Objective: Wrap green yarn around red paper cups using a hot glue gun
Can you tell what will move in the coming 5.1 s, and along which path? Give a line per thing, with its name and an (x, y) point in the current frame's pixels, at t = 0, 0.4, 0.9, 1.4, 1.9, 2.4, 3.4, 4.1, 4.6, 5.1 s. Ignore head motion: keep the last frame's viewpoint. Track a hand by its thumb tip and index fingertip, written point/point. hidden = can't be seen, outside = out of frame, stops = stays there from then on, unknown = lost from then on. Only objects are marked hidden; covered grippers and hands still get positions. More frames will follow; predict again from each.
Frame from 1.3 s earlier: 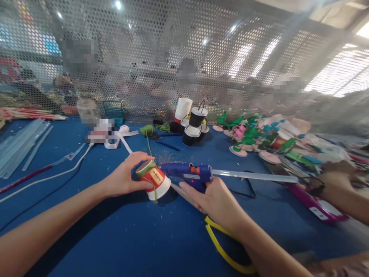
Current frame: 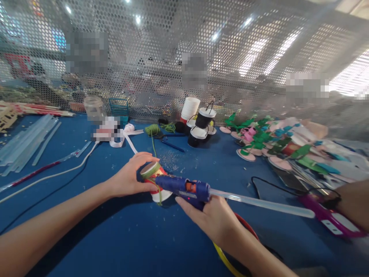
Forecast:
red paper cup: (156, 182) (158, 181) (158, 180) (155, 172) (152, 170) (155, 183) (160, 197) (168, 189) stops
blue hot glue gun: (184, 188) (196, 177) (195, 166) (194, 156) (195, 165) stops
left hand: (157, 188)/(159, 162) (157, 188)/(160, 163) (157, 186)/(159, 161) (157, 178)/(156, 154) (158, 172)/(151, 152) (159, 188)/(162, 163) (159, 201)/(167, 171) (163, 191)/(167, 167) (158, 180)/(163, 175) (159, 179)/(161, 176)
right hand: (179, 195)/(180, 194) (185, 185)/(187, 193) (187, 177)/(193, 183) (193, 157)/(198, 167) (156, 186)/(162, 183) (176, 172)/(174, 171) (171, 173)/(171, 179) (175, 166)/(175, 174) stops

